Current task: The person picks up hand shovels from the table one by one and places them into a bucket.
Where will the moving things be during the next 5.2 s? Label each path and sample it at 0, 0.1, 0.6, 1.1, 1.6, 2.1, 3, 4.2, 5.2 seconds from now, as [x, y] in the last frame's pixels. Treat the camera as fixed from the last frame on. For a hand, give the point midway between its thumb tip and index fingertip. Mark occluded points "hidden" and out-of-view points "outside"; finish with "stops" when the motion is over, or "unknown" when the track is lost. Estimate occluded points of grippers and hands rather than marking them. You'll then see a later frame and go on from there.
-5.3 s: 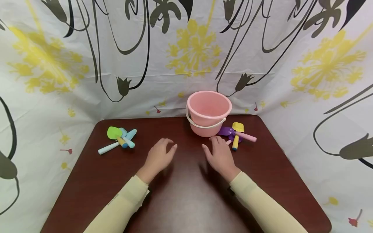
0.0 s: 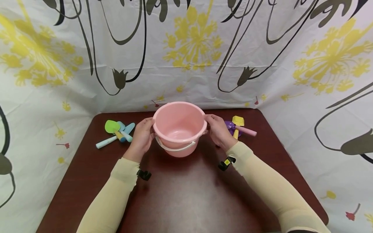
right hand: [206, 116] [206, 116] [205, 116] [208, 115] [233, 116] [248, 120] [248, 128] [245, 131] [244, 130]

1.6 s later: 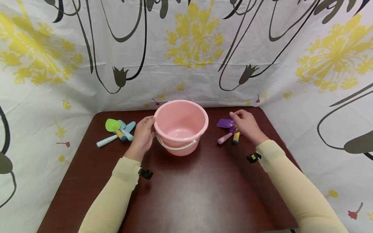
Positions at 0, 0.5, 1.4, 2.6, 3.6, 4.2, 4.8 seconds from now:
purple square shovel with pink handle: [234, 125] [234, 125] [234, 125] [236, 126] [236, 125] [236, 122] [236, 116]
right hand: [234, 115] [250, 118] [250, 127] [246, 129] [246, 128] [246, 125] [245, 119]

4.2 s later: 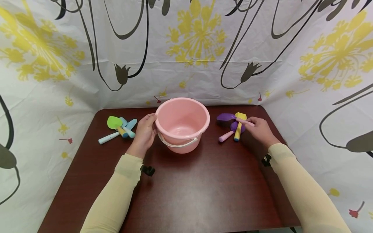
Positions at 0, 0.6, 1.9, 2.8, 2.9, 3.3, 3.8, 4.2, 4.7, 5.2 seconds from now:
purple square shovel with pink handle: [237, 119] [237, 112] [223, 100] [204, 109] [201, 110] [195, 112] [187, 114] [182, 117] [179, 119] [177, 119]
right hand: [247, 124] [247, 118] [233, 107] [216, 113] [213, 113] [207, 115] [202, 117] [194, 119] [191, 119] [187, 118]

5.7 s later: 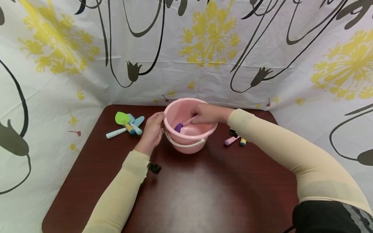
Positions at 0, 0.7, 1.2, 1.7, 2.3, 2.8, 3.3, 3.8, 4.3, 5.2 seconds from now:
purple square shovel with pink handle: [186, 123] [185, 125] [186, 127] [186, 128] [189, 129] stops
right hand: [196, 122] [195, 126] [194, 127] [194, 128] [196, 130] [197, 131] [196, 127] [201, 112] [226, 103] [249, 129]

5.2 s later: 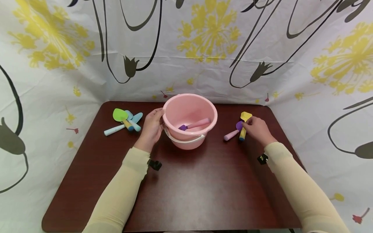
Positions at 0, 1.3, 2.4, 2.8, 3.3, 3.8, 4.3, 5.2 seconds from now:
yellow toy shovel: [245, 124] [245, 124] [250, 122] [251, 121] [252, 120] [254, 116] [252, 112] [237, 105]
right hand: [248, 125] [248, 133] [255, 130] [256, 128] [258, 126] [260, 123] [258, 118] [246, 110]

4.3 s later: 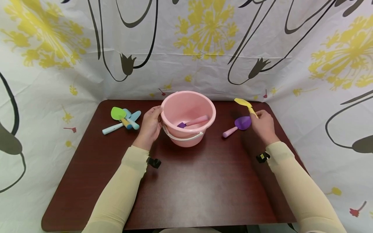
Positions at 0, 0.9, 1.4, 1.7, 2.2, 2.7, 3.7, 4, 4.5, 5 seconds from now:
yellow toy shovel: [250, 108] [237, 99] [225, 97] [218, 99] [208, 102] [200, 106] [189, 109] [187, 111] [186, 115] [184, 117]
right hand: [257, 115] [245, 107] [236, 106] [230, 108] [221, 111] [211, 112] [200, 113] [197, 115] [194, 118] [192, 120]

